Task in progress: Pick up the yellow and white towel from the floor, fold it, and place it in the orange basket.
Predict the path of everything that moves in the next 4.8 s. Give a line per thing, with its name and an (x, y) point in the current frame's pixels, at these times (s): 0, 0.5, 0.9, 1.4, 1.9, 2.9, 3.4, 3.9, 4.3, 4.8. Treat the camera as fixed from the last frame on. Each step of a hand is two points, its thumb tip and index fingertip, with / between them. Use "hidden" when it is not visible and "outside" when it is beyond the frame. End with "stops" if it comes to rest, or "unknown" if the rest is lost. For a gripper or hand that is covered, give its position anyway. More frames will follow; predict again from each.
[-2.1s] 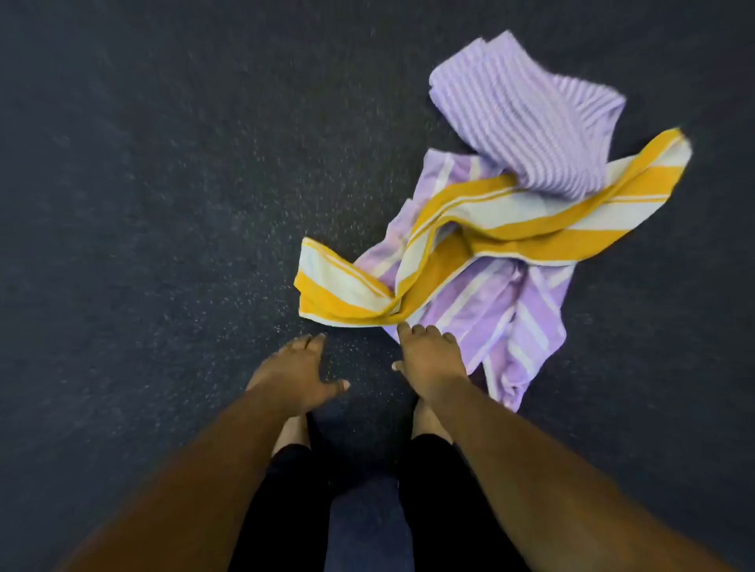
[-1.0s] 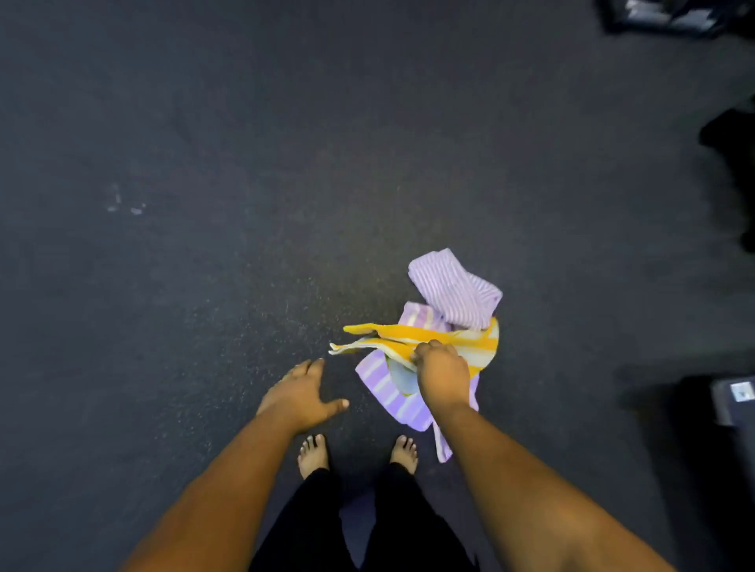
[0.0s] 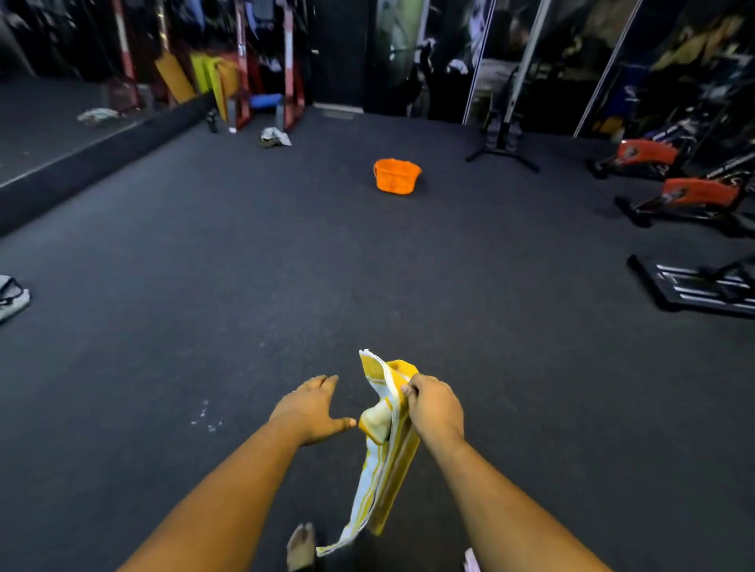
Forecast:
yellow and white striped towel: (385, 442) (389, 277) (395, 223) (394, 180) (398, 143) (389, 107) (398, 95) stops
left hand: (355, 410)/(334, 361) (351, 249)/(338, 226) (373, 194)/(360, 178) (377, 148)/(367, 138) (378, 116)/(370, 108) (391, 89)/(391, 90) (404, 81)/(400, 84) (404, 70)/(404, 75) (387, 71)/(389, 72) (372, 62)/(371, 67)
right hand: (406, 378)/(412, 390) (400, 228)/(405, 236) (408, 178)/(413, 183) (401, 136)/(405, 141) (403, 106)/(405, 110) (395, 84)/(397, 88) (401, 74)/(402, 77) (401, 71)/(401, 73) (418, 70)/(418, 75) (439, 65)/(441, 70)

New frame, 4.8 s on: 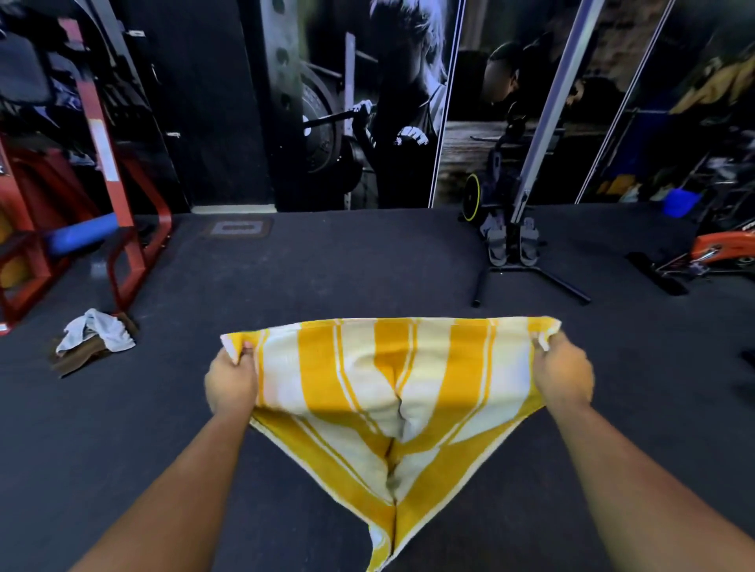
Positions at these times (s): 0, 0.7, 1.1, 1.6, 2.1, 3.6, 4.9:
yellow and white striped towel: (390, 419) (394, 418) (380, 433) (374, 448) (386, 427) (389, 386) (417, 440)
left hand: (247, 343)/(249, 358) (372, 318)/(372, 330) (378, 336)/(384, 340) (402, 358)/(392, 351) (365, 324)/(376, 319) (332, 293)/(320, 274) (399, 395)/(391, 371)
right hand: (538, 335)/(547, 351) (408, 327)/(418, 330) (399, 339)/(396, 335) (405, 335)/(390, 343) (401, 367)/(398, 347) (485, 273)/(487, 264) (420, 316)/(423, 327)

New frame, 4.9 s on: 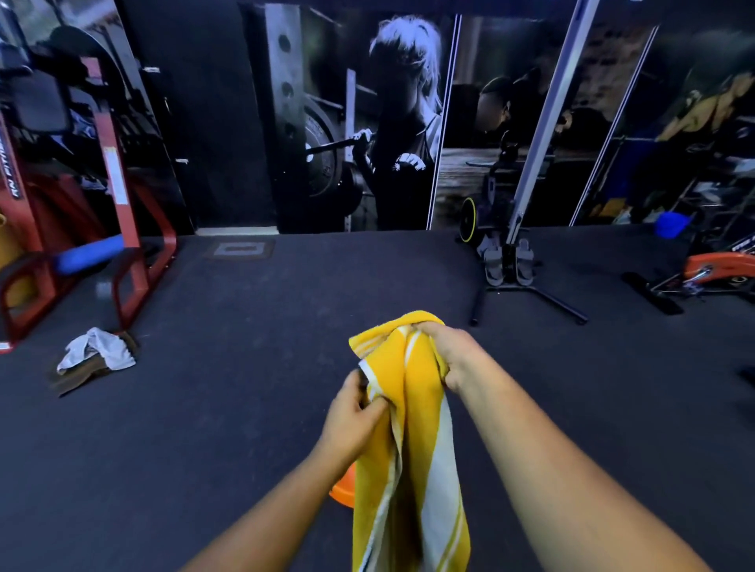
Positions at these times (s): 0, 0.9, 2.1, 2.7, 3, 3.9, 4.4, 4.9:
yellow and white striped towel: (408, 442) (381, 366) (375, 427) (381, 446) (384, 409) stops
left hand: (391, 399)/(384, 376) (354, 283)/(371, 279) (347, 382)/(349, 383) (322, 336)/(306, 353) (318, 353)/(323, 336) (313, 336)/(300, 311) (324, 333)/(311, 318) (317, 333)/(306, 326)
right hand: (411, 324)/(414, 336) (457, 394)/(403, 393) (420, 384)/(415, 379) (442, 359)/(450, 367) (456, 366)/(456, 342) (468, 358)/(481, 333) (476, 349)/(480, 329) (481, 356)/(481, 346)

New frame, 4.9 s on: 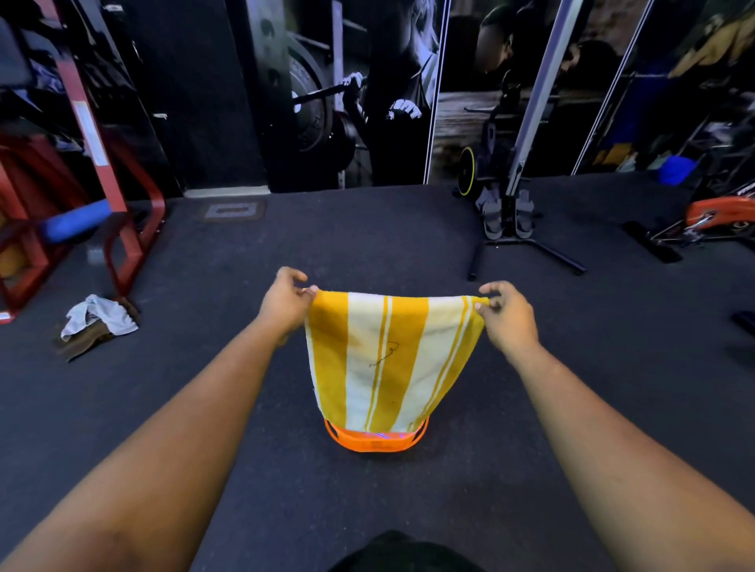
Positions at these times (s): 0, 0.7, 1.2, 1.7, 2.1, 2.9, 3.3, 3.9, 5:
yellow and white striped towel: (387, 357) (387, 340) (386, 344) (385, 378) (397, 364) (361, 374) (386, 338) (386, 338) (378, 368)
left hand: (314, 285)/(302, 279) (310, 271)/(310, 270) (310, 271)/(312, 278) (346, 296)/(348, 306) (384, 312)/(390, 298) (360, 288)/(360, 284) (348, 279)/(346, 277) (357, 218)/(370, 228) (379, 335)/(361, 278)
right hand: (481, 302)/(480, 293) (483, 280)/(486, 277) (483, 273)/(483, 274) (442, 297)/(445, 302) (397, 311)/(394, 300) (426, 333)/(425, 317) (422, 296)/(433, 288) (406, 315)/(410, 284) (414, 354)/(422, 304)

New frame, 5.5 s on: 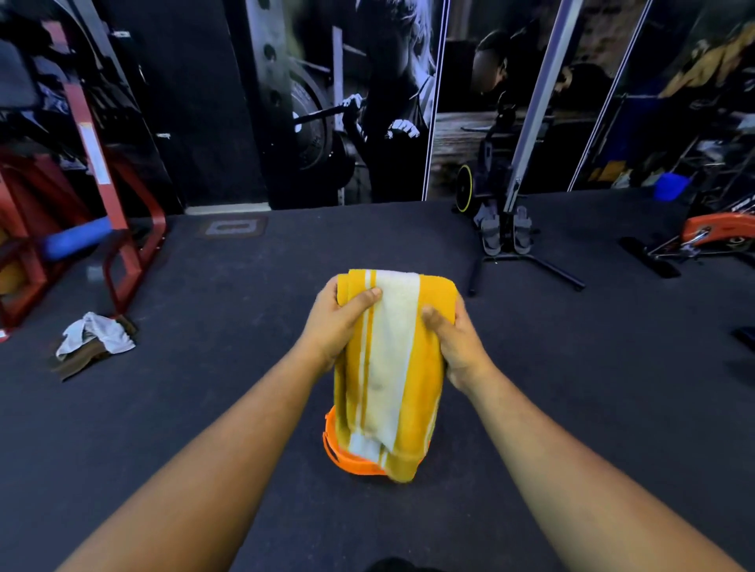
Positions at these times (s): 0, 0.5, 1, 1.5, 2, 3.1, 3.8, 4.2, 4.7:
yellow and white striped towel: (389, 368) (351, 354) (358, 370) (378, 371) (380, 405) (378, 447) (376, 414) (376, 414) hidden
left hand: (378, 292)/(365, 285) (295, 287)/(300, 295) (306, 343)/(310, 359) (352, 343)/(346, 355) (356, 401)/(351, 404) (365, 473)/(366, 439) (379, 407)/(370, 390) (391, 394)/(402, 369) (466, 566)/(522, 531)
right hand: (413, 313)/(425, 291) (397, 375)/(408, 357) (414, 333)/(413, 338) (417, 367)/(425, 367) (409, 399)/(410, 398) (380, 468)/(384, 438) (382, 407)/(404, 396) (403, 401)/(442, 394) outside

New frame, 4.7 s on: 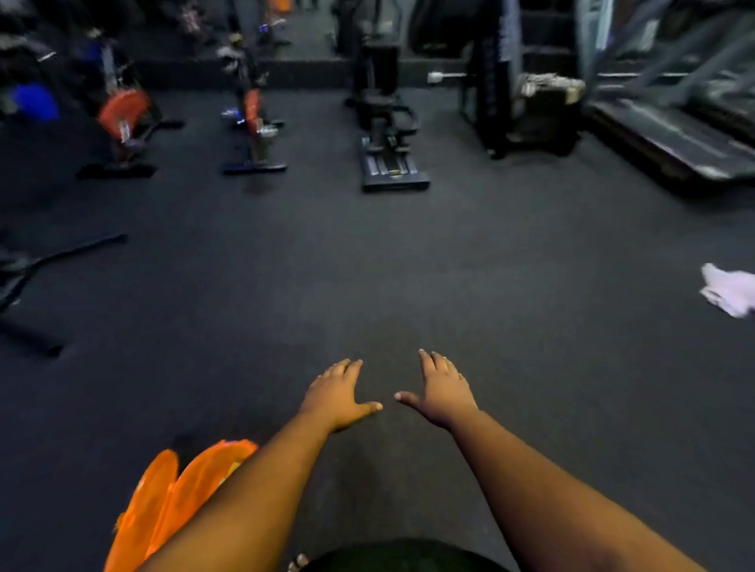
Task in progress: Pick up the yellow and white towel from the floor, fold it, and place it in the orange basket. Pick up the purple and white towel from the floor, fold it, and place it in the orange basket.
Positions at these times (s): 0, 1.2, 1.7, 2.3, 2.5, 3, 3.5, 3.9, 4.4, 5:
left hand: (392, 403)/(368, 354) outside outside outside outside outside outside outside outside outside
right hand: (404, 392)/(434, 347) outside outside outside outside outside outside outside outside outside

